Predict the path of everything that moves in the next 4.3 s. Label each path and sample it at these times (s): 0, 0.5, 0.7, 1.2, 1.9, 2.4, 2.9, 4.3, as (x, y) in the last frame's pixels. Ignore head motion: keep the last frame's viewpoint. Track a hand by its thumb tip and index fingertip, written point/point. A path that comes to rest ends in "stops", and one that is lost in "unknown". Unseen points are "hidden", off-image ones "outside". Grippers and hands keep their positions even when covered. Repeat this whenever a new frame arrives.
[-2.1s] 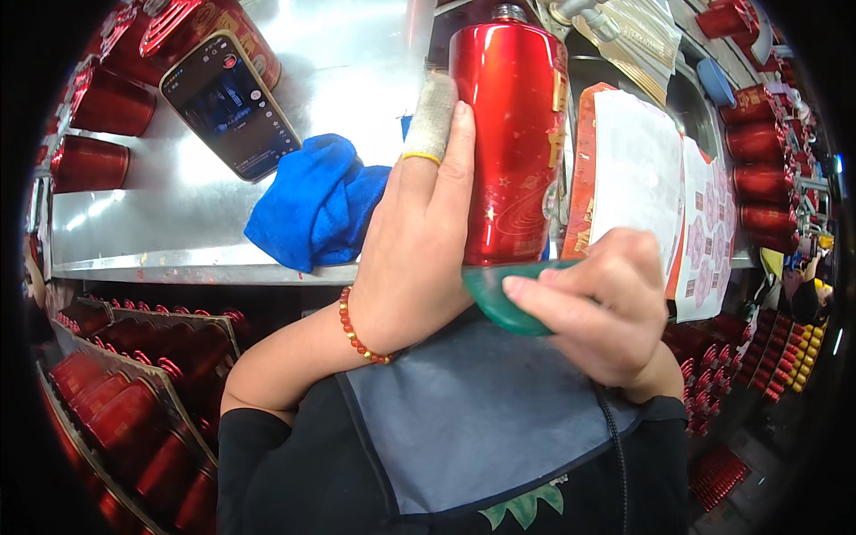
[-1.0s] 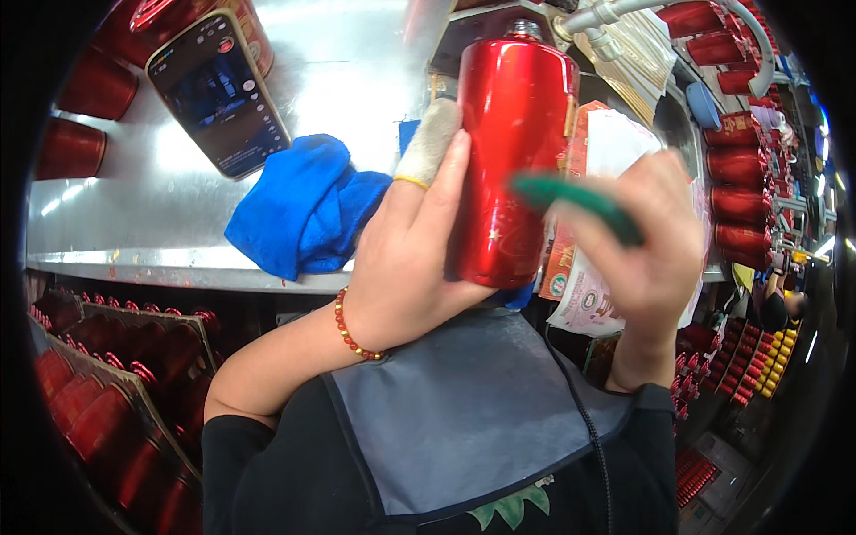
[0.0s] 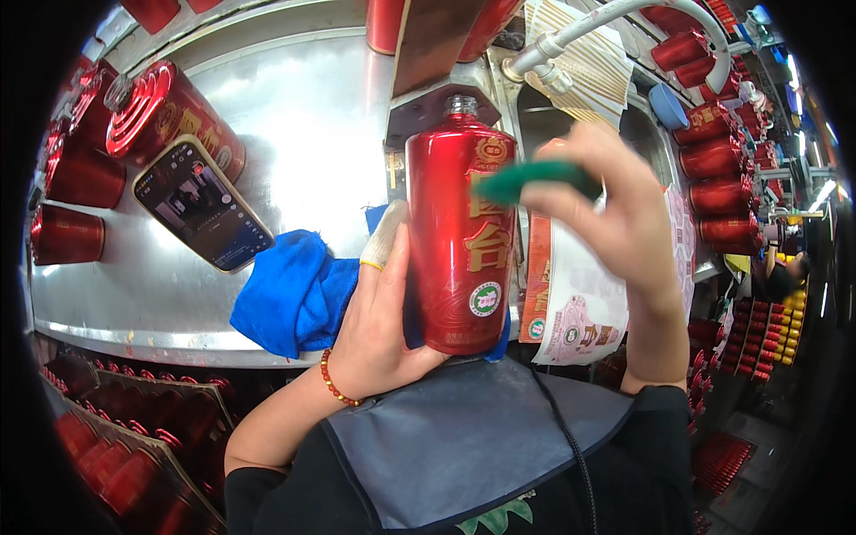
red metallic liquor bottle: (461, 234) (431, 213) (426, 230) (418, 237) (404, 233) (419, 231) (448, 231) (446, 225)
green plastic scraper: (535, 181) (457, 271) (556, 208) (649, 130) (657, 238) (654, 179) (626, 340) (531, 339)
clear decal with gold seal and planet design: hidden hidden hidden hidden hidden hidden (568, 289) (468, 228)
left hand: (457, 332)/(406, 220) (447, 338)/(384, 225) (432, 332)/(401, 227) (422, 344)/(358, 236) (408, 335)/(359, 245) (426, 328)/(424, 243) (459, 327)/(403, 209) (456, 291)/(395, 185)
right hand: (528, 200)/(530, 167) (501, 274)/(492, 261) (552, 222)/(542, 177) (642, 95)/(642, 110) (635, 220)/(638, 181) (634, 154)/(638, 150) (598, 301)/(597, 286) (484, 305)/(483, 196)

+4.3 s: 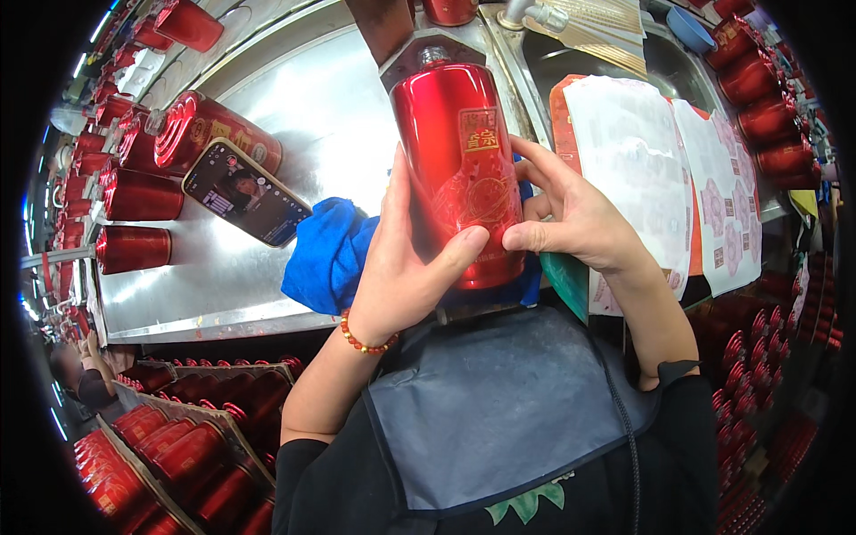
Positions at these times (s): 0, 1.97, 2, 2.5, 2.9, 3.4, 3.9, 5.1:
clear decal with gold seal and planet design: (481, 171) (460, 178) (459, 178) (461, 176) (462, 178) (469, 184) (475, 190) (470, 177)
left hand: (477, 233)/(407, 146) (407, 182)/(422, 142) (402, 180)/(420, 144) (408, 185)/(418, 146) (434, 193)/(428, 144) (445, 203)/(428, 150) (448, 204)/(429, 154) (451, 204)/(430, 147)
right hand: (502, 243)/(501, 142) (504, 217)/(496, 144) (504, 211)/(495, 143) (507, 213)/(491, 148) (504, 213)/(491, 149) (500, 224)/(494, 150) (501, 226)/(500, 152) (507, 208)/(495, 146)

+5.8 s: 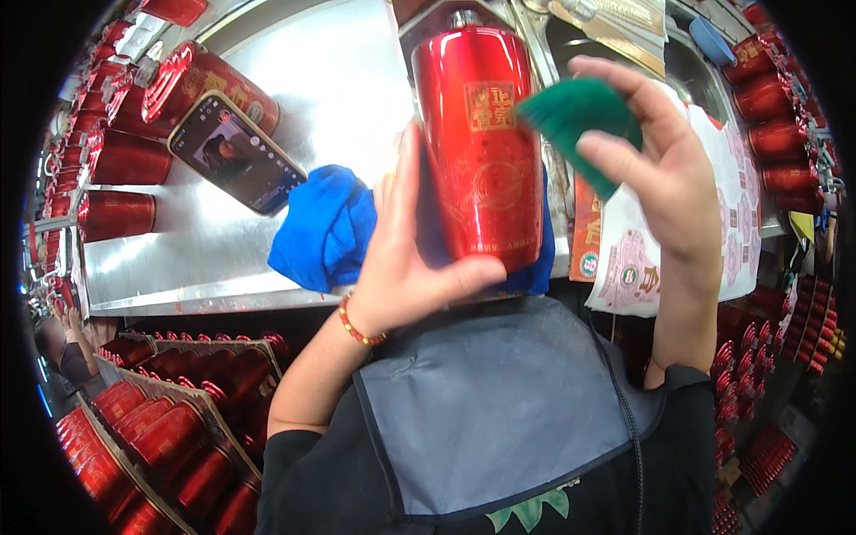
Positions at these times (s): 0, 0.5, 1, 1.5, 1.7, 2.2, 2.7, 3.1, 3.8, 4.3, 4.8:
red metallic liquor bottle: (481, 147) (476, 153) (461, 152) (471, 148) (481, 146) (504, 138) (508, 137) (501, 145) (481, 155) (469, 160) (454, 159)
green plastic scraper: (582, 127) (573, 25) (565, 194) (536, 257) (594, 250) (552, 255) (539, 188) (562, 83) (576, 17) (608, 96) (633, 102)
clear decal with gold seal and planet design: (495, 155) (490, 168) (470, 166) (484, 154) (505, 151) (523, 161) (531, 146) (521, 153) (503, 168) (469, 183) (443, 181)
left hand: (496, 273)/(407, 129) (506, 256)/(415, 125) (485, 265)/(417, 142) (498, 257)/(432, 139) (503, 251)/(423, 132) (515, 238)/(427, 124) (520, 244)/(428, 131) (509, 261)/(430, 134) (505, 253)/(424, 127) (490, 275)/(410, 140) (474, 279)/(400, 161)
right hand: (588, 139)/(575, 68) (577, 39)/(570, 2) (569, 209)/(564, 162) (563, 252)/(543, 239) (586, 266)/(575, 241) (581, 267)/(550, 232) (570, 207)/(523, 171) (577, 114)/(543, 62) (554, 74)/(524, 32) (584, 114)/(585, 89) (631, 107)/(634, 94)

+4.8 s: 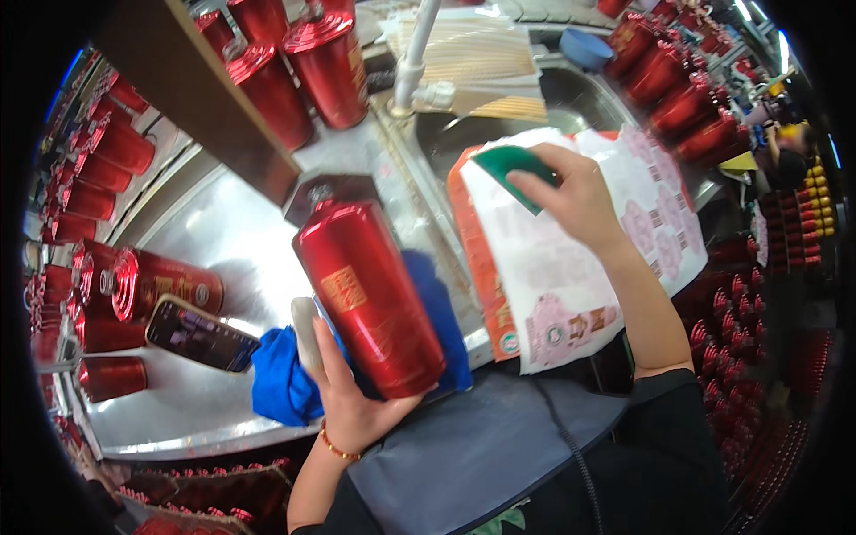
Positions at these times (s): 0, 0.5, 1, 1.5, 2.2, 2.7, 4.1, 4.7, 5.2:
red metallic liquor bottle: (366, 297) (374, 298) (379, 310) (380, 298) (377, 294) (377, 294) (377, 294) (377, 294) (382, 301)
green plastic scraper: (515, 171) (548, 54) (530, 43) (585, 15) (651, 412) (631, 318) (542, 375) stops
thin gold decal strip: hidden hidden hidden hidden (549, 399) (477, 372) (447, 360) stops
left hand: (419, 383)/(321, 321) (413, 377)/(328, 321) (419, 393)/(337, 330) (426, 383)/(339, 314) (482, 448)/(497, 406) (438, 414)/(441, 403) (399, 396)/(395, 376) (388, 393)/(385, 379) (423, 375)/(323, 305)
right hand: (513, 179)/(514, 162) (534, 21)/(529, 37) (510, 28)/(517, 30) outside/(597, 1) (615, 365)/(620, 357) (621, 274)/(625, 247) (485, 337)/(493, 335) (489, 336)/(495, 333) (490, 336)/(487, 334)

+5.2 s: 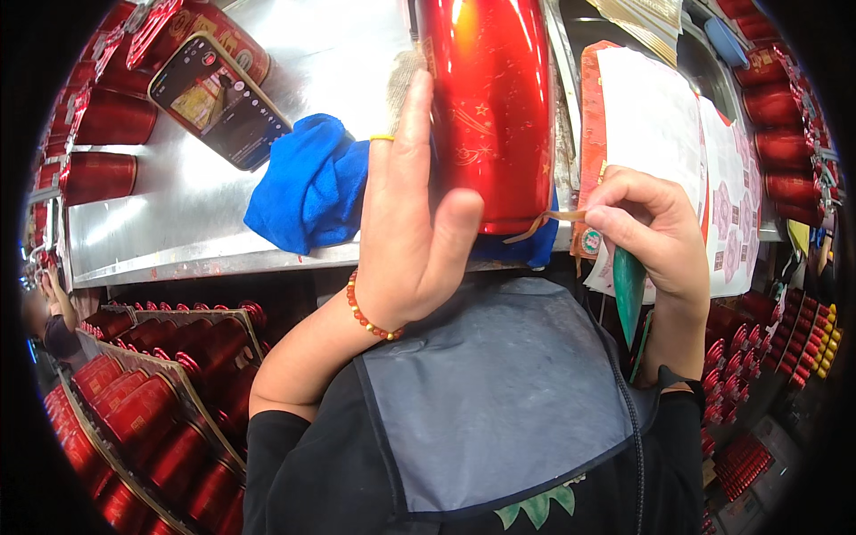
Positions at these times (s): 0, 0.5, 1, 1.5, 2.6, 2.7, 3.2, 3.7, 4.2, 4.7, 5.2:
red metallic liquor bottle: (492, 110) (483, 117) (482, 118) (482, 118) (495, 99) (492, 102) (483, 111) (478, 115) stops
green plastic scraper: (629, 292) (620, 279) (615, 287) (614, 298) (611, 295) (612, 297) (601, 293) (595, 291) (593, 291) (589, 290) (575, 294)
thin gold decal strip: (548, 217) (542, 219) (544, 224) (539, 229) (549, 224) (545, 225) (533, 228) (530, 225) (532, 222) (514, 228) (501, 231)
left hand: (507, 221)/(417, 81) (492, 221)/(433, 82) (491, 226)/(425, 80) (493, 238)/(414, 82) (509, 231)/(431, 98) (510, 231)/(422, 95) (489, 225)/(419, 99) (488, 228)/(413, 101) (488, 275)/(512, 264) (495, 245)/(458, 154) (506, 240)/(432, 100)
right hand: (590, 215)/(583, 213) (585, 204)/(581, 211) (581, 219)/(577, 221) (579, 226)/(576, 229) (582, 224)/(578, 226) (581, 225)/(576, 227) (570, 219)/(569, 225) (562, 219)/(562, 226) (559, 220)/(557, 225) (555, 216)/(556, 222) (541, 225)/(546, 228)

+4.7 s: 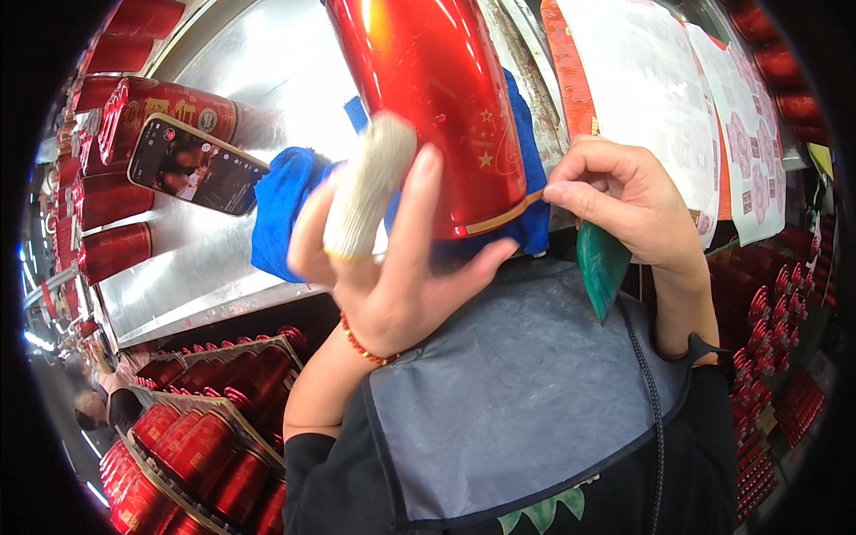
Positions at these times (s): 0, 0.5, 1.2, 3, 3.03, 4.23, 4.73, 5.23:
red metallic liquor bottle: (435, 107) (435, 110) (432, 104) (434, 106) (435, 105) (427, 110) (429, 87) (437, 107)
green plastic scraper: (602, 267) (586, 275) (594, 274) (591, 267) (591, 266) (589, 262) (592, 264) (598, 266)
thin gold decal strip: (508, 215) (490, 224) (500, 218) (496, 221) (493, 222) (480, 230) (496, 224) (480, 229)
left hand: (491, 238)/(414, 160) (503, 230)/(371, 113) (477, 215)/(367, 117) (497, 237)/(354, 116) (502, 242)/(354, 114) (481, 256)/(382, 163) (499, 212)/(486, 142) (483, 249)/(406, 167)
right hand: (549, 194)/(553, 199) (536, 207)/(542, 208) (542, 204)/(551, 208) (540, 201)/(556, 201) (538, 201)/(554, 201) (533, 205)/(552, 200) (532, 215)/(549, 201) (534, 216)/(550, 205)

